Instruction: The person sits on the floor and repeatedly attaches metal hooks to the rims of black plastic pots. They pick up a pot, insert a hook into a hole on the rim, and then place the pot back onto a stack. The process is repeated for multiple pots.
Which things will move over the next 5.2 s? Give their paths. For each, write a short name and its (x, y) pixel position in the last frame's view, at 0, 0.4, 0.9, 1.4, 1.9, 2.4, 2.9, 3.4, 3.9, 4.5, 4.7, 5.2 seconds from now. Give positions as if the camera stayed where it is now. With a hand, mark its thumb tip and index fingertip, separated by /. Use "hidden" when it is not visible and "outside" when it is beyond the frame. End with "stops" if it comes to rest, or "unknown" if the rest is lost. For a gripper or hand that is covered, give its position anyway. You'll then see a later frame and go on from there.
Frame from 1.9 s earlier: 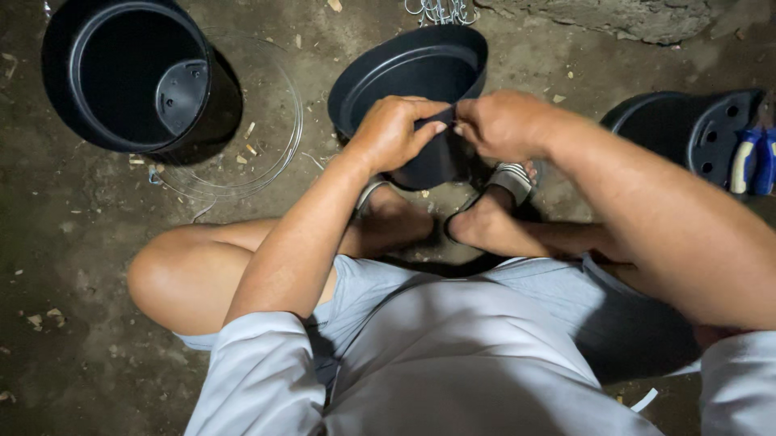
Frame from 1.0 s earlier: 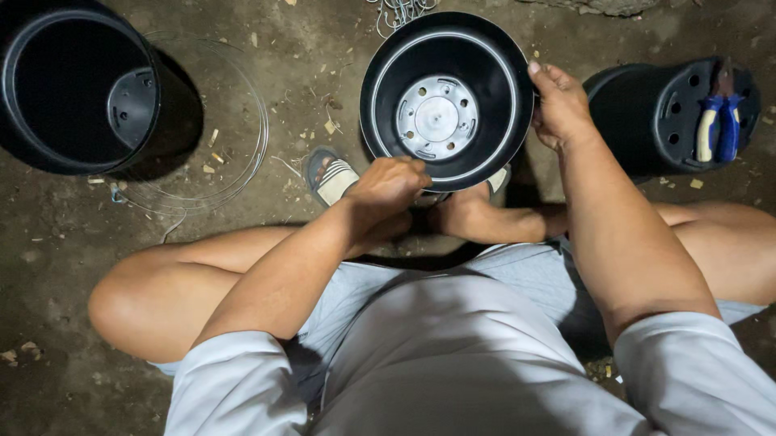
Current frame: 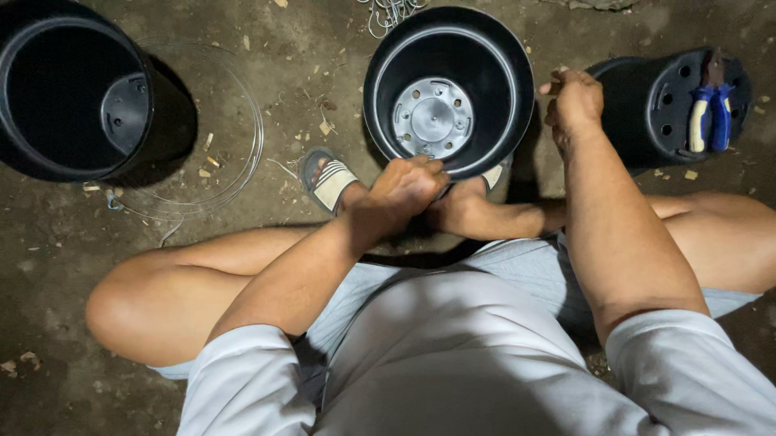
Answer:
black plastic pot: (447, 94) (415, 91) (416, 88) (411, 89) (403, 88) (413, 86) (415, 90) (413, 90) (404, 90) (405, 88) stops
small metal piercing tool: (557, 82) (482, 93) (444, 111) (435, 111) (458, 109) (482, 106) (506, 104) (523, 73) (513, 86) stops
left hand: (428, 193)/(439, 183) (416, 97)/(408, 79) (418, 101)/(410, 83) (422, 113)/(413, 82) (425, 115)/(420, 85) (442, 127)/(447, 91) (431, 103)/(424, 61) (333, 92)/(318, 68) (334, 95)/(315, 71) (406, 174)/(410, 172) stops
right hand: (566, 69)/(554, 73) (475, 93)/(471, 82) (435, 113)/(436, 106) (430, 111)/(432, 108) (440, 107)/(449, 103) (456, 124)/(473, 120) (476, 118)/(509, 115) (497, 83)/(511, 86) (487, 79)/(494, 88) (500, 79)/(500, 90) (497, 79)/(496, 91) (491, 83)/(494, 97)

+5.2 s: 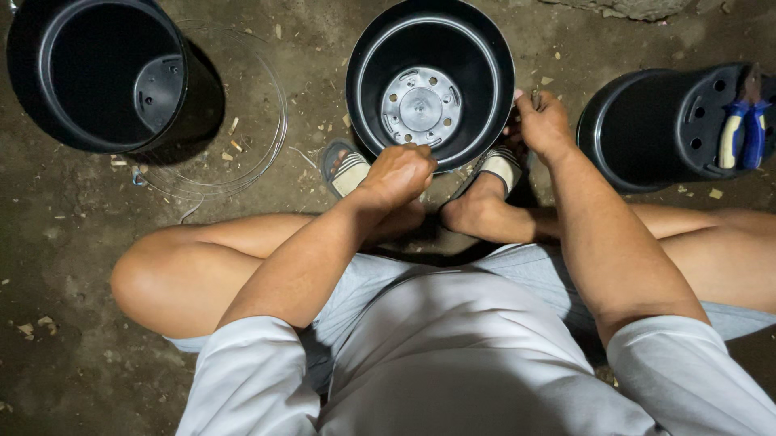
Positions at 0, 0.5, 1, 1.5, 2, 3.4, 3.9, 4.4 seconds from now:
black plastic pot: (429, 85) (429, 58) (400, 76) (404, 75) (404, 77) (390, 77) (331, 3) outside
small metal piercing tool: (537, 99) (543, 85) (441, 111) (439, 106) (437, 108) hidden hidden hidden
left hand: (425, 176)/(428, 173) (436, 128)/(437, 121) (410, 85)/(398, 66) (415, 92)/(404, 71) (418, 94)/(414, 72) (386, 66)/(363, 31) unknown
right hand: (516, 90)/(517, 104) (533, 87)/(534, 88) (441, 120)/(436, 101) (432, 109)/(430, 94) (431, 109)/(431, 101) (468, 124)/(491, 125) (477, 155)/(489, 155) (473, 163)/(483, 159)

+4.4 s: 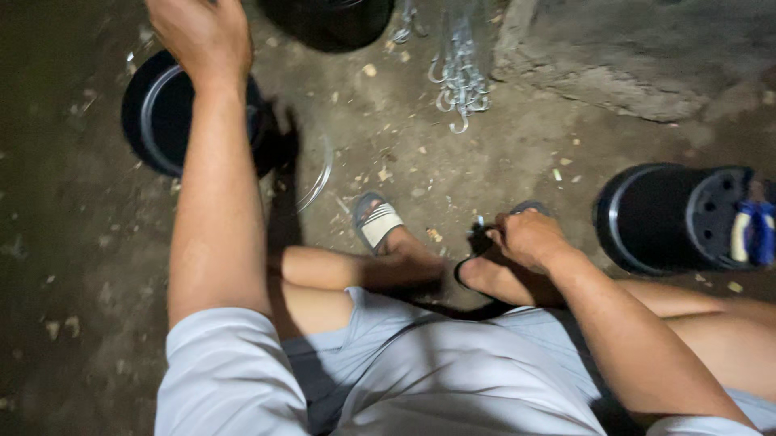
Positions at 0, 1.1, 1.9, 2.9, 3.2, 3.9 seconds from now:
black plastic pot: (182, 116) (188, 119) (158, 113) (433, 145) (426, 145) (421, 147)
small metal piercing tool: hidden hidden hidden hidden (466, 175) (451, 162)
left hand: outside (254, 128)/(247, 133) (165, 74)/(164, 70) (432, 144)/(428, 135) stops
right hand: (491, 234)/(502, 232) (487, 241)/(496, 233) (490, 242)/(498, 236) (484, 225)/(489, 211) (460, 176)/(458, 164) (445, 163)/(446, 160)

